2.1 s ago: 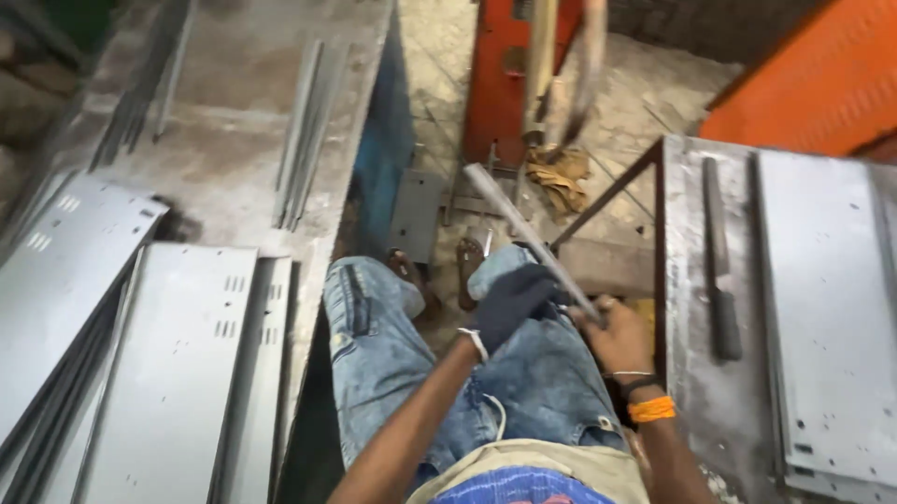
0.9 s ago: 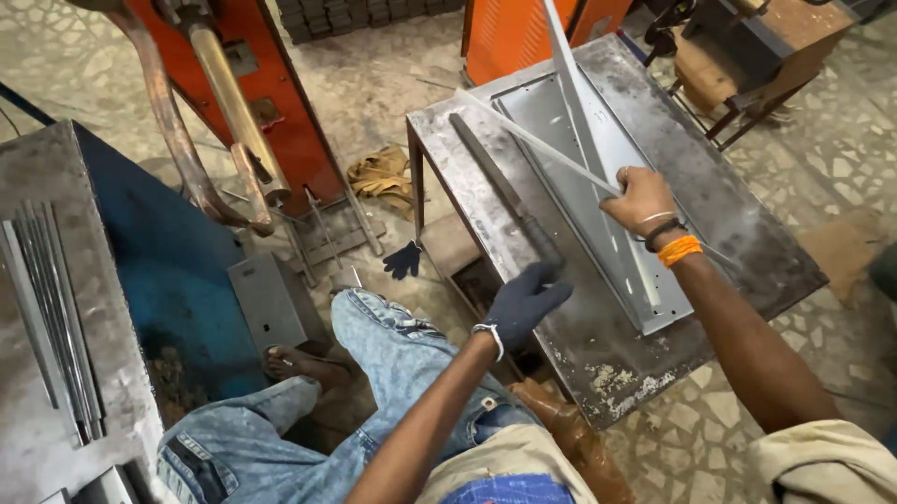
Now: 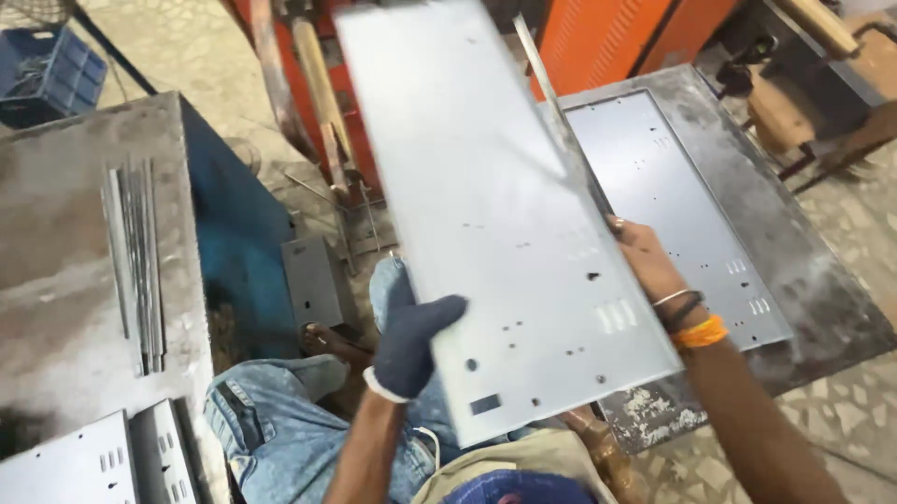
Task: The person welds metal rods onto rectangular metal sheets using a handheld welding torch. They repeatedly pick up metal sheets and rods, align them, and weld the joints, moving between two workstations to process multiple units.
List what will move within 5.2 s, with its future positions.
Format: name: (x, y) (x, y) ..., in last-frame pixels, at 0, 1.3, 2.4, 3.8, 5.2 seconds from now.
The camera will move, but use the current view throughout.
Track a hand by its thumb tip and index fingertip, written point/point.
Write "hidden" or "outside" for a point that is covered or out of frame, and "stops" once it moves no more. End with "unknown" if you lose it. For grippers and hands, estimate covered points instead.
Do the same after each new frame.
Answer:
grey perforated metal sheet: (498, 224) (280, 190) (363, 177) (345, 190) (313, 182)
metal guide bar with black grip: (577, 154) (336, 129) (410, 82) (335, 98) (328, 94)
thin metal rod: hidden hidden (130, 227) (61, 313) (326, 105)
left hand: (463, 305)/(460, 259) (189, 259)/(142, 192) (176, 318)/(173, 318) outside (126, 168)/(127, 151)
right hand: (596, 232)/(587, 231) (359, 113)/(363, 86) (420, 90)/(431, 83) (357, 94)/(366, 83) (366, 89)/(360, 82)

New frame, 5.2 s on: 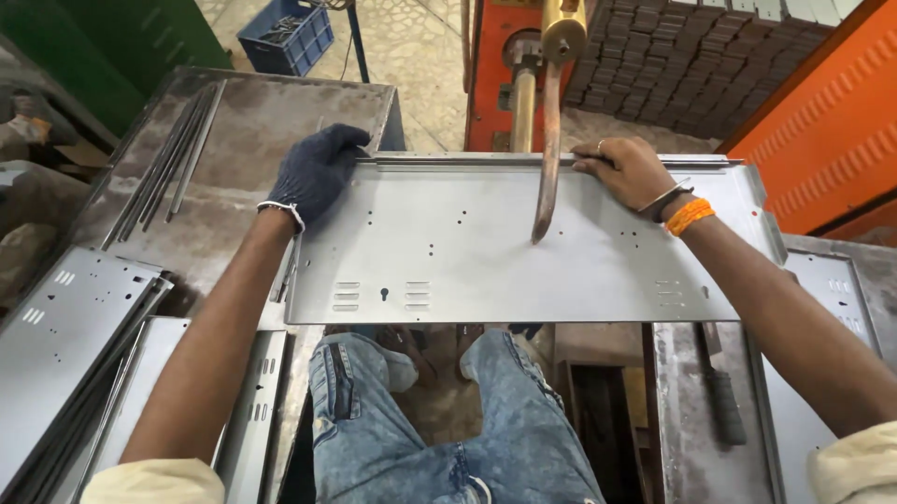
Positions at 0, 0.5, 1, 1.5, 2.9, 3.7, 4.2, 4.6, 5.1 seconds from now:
grey perforated metal sheet: (526, 241) (531, 237) (526, 245) (526, 253) (499, 305) (511, 312) (506, 308) (543, 315) (588, 350)
metal guide bar with black grip: (547, 155) (541, 153) (526, 159) (533, 163) (520, 214) (526, 219) (528, 214) (554, 220) (601, 250)
thin metal rod: (540, 164) (538, 163) (525, 167) (531, 171) (517, 222) (524, 227) (526, 222) (552, 228) (600, 259)
left hand: (357, 153)/(363, 138) (361, 149)/(365, 128) (365, 164)/(366, 160) (364, 168)/(365, 165) (339, 206)/(338, 200) (342, 218)/(344, 209) (336, 217)/(337, 211) (370, 226)/(373, 216) (411, 242)/(411, 234)
right hand: (580, 163)/(574, 153) (574, 160)/(587, 163) (650, 167)/(655, 159) (691, 170)/(693, 166) (691, 230)/(695, 229) (700, 241)/(703, 240) (629, 232)/(648, 223) (605, 230)/(638, 233) (650, 251)/(677, 253)

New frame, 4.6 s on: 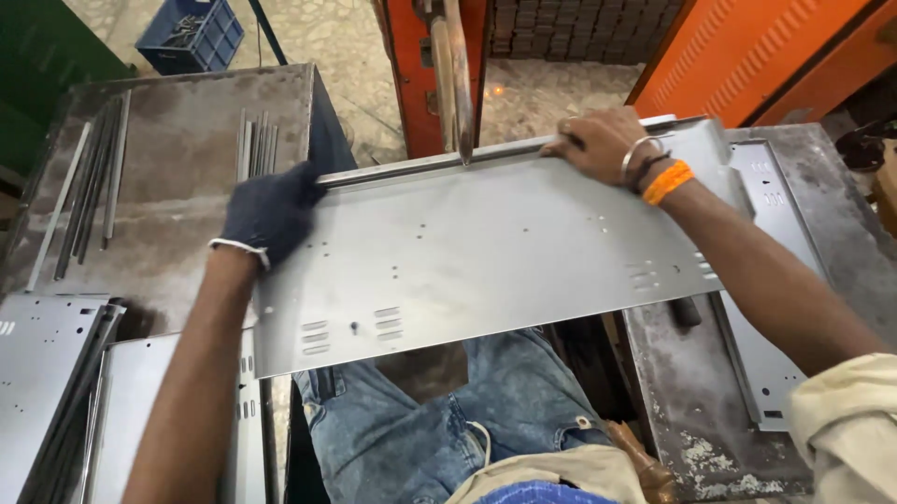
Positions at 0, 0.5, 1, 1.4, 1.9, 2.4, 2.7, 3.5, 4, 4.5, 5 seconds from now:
grey perforated metal sheet: (502, 245) (547, 262) (580, 240) (582, 250) (617, 241) (639, 253) (610, 238) (385, 263) (390, 273) (305, 290) (297, 310)
metal guide bar with black grip: (493, 150) (542, 169) (576, 148) (589, 160) (610, 154) (633, 169) (618, 149) (358, 178) (358, 191) (299, 198) (287, 222)
thin metal rod: (493, 158) (542, 177) (576, 157) (589, 168) (607, 159) (629, 172) (613, 155) (359, 186) (358, 199) (299, 206) (287, 230)
left hand: (313, 191)/(314, 181) (356, 198)/(355, 191) (402, 171)/(399, 160) (415, 182)/(410, 176) (404, 124)/(412, 96) (436, 140)/(448, 118) (433, 136)/(432, 128) (372, 201)/(355, 170) (439, 185)/(413, 188) (366, 198)/(333, 206) (362, 219)/(333, 223)
right hand: (544, 150)/(576, 148) (589, 162)/(615, 159) (620, 157)/(651, 151) (633, 170)/(657, 159) (670, 153)/(702, 155) (698, 167)/(739, 173) (668, 157)/(705, 160) (501, 159)/(523, 154) (507, 172)/(521, 170) (506, 166)/(508, 160) (517, 168)/(520, 165)

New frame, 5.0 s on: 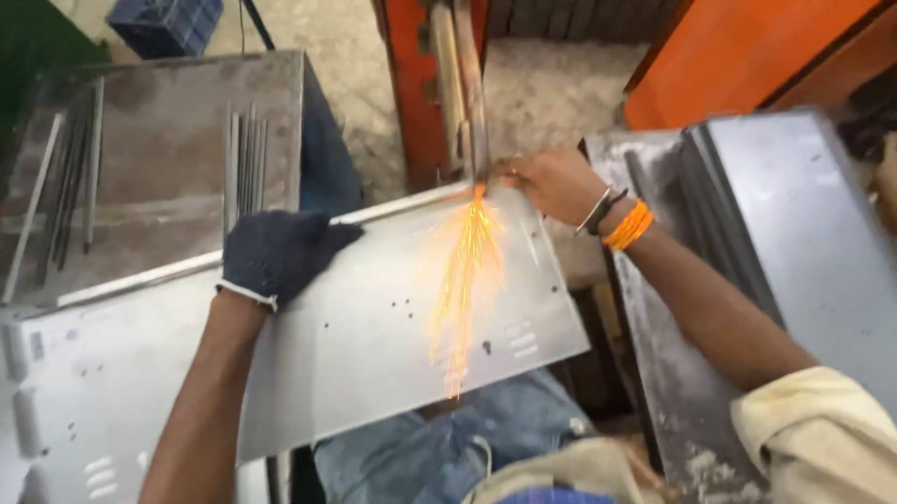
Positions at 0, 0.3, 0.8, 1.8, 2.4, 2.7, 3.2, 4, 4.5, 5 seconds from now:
grey perforated metal sheet: (301, 340) (331, 371) (378, 426) (378, 427) (282, 475) outside (175, 424) stops
grey perforated metal sheet: (806, 238) (806, 238) (806, 238) (806, 238) (806, 238) (806, 238) (806, 238) (869, 284) (851, 308) (778, 254)
metal guide bar with black grip: (287, 238) (302, 270) (360, 340) (398, 332) (511, 313) (402, 340) (429, 338) (797, 352) (824, 305) (822, 240)
thin metal rod: (287, 246) (302, 278) (360, 349) (354, 352) hidden hidden hidden hidden hidden hidden
left hand: (367, 235)/(335, 238) (374, 271)/(338, 273) (419, 343)/(385, 340) (395, 346)/(378, 325) (215, 409)/(214, 413) outside (384, 324)/(397, 325) (629, 354)/(625, 344) (741, 371)/(730, 352) (642, 318)/(638, 282)
right hand: (527, 179)/(530, 175) (515, 216)/(513, 201) (490, 313)/(493, 273) (460, 319)/(455, 313) (555, 335)/(568, 328) (464, 353)/(476, 343) (470, 363)/(487, 346) (776, 316)/(796, 306) (769, 292)/(782, 290) (814, 282)/(796, 279)

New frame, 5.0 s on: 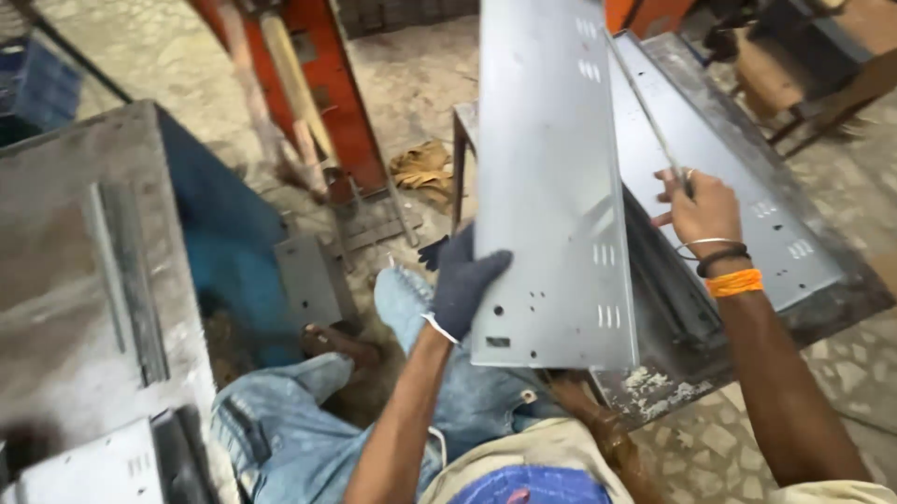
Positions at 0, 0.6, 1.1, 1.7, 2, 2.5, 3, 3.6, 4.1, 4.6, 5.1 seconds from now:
grey perforated metal sheet: (549, 161) (54, 287) (192, 217) (229, 187) (233, 188) (251, 187) (271, 186) (266, 194) (259, 184) stops
metal guide bar with black grip: (656, 133) (422, 145) (456, 107) (319, 89) (320, 88) (322, 92) (328, 97) (327, 100) (332, 93) stops
left hand: (505, 255)/(499, 222) (284, 337)/(278, 298) (161, 275)/(103, 224) (142, 183)/(132, 164) (136, 168)/(139, 167) (143, 156)/(140, 155) (144, 155)/(141, 152) (19, 188)/(13, 182) (197, 332)/(156, 329) (171, 336)/(160, 341) (157, 336)/(153, 339)
right hand: (659, 173)/(648, 175) (441, 215)/(444, 197) (431, 121)/(424, 107) (326, 87)/(338, 78) (332, 89)/(349, 78) (346, 90)/(352, 85) (350, 91)/(374, 86) (357, 99)/(377, 95) (368, 98)/(387, 94) stops

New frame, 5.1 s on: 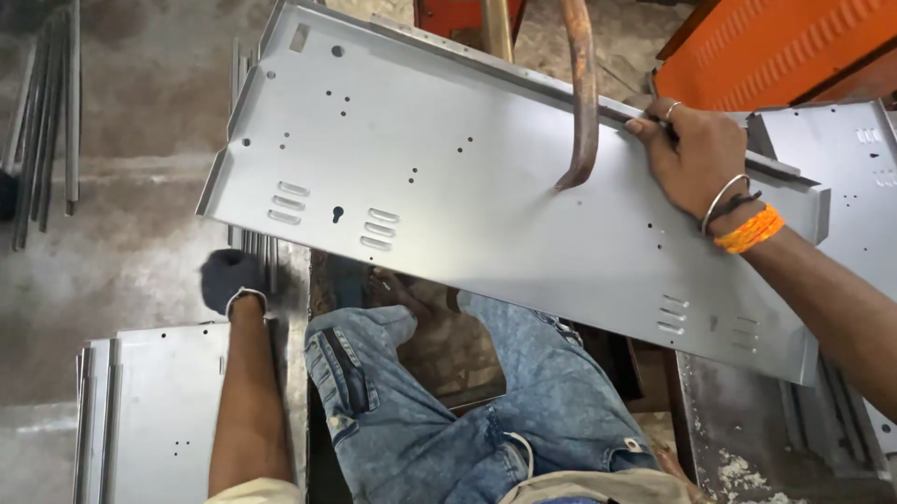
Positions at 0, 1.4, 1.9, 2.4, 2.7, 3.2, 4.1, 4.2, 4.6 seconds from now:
grey perforated metal sheet: (519, 196) (532, 194) (540, 199) (511, 223) (523, 229) (542, 213) (544, 197) stops
metal guide bar with black grip: (589, 98) (597, 97) (573, 95) (543, 103) (546, 102) (545, 95) (542, 86) stops
thin metal rod: hidden (238, 156) (209, 145) (352, 217) (554, 169) (552, 112) (541, 104) stops
left hand: (251, 260)/(245, 261) (284, 257)/(262, 256) (176, 298)/(187, 290) (153, 263)/(148, 253) (365, 195)/(344, 177) (315, 124)/(302, 121) (295, 134)/(310, 107) (292, 125)/(304, 97) (295, 118)/(303, 89)
right hand: (631, 123)/(643, 120) (636, 119)/(655, 126) (615, 108)/(630, 104) (578, 104)/(588, 93) (581, 103)/(580, 96) (590, 99)/(590, 87) (581, 91)/(594, 78) (582, 90)/(593, 77) (580, 88)/(586, 76)

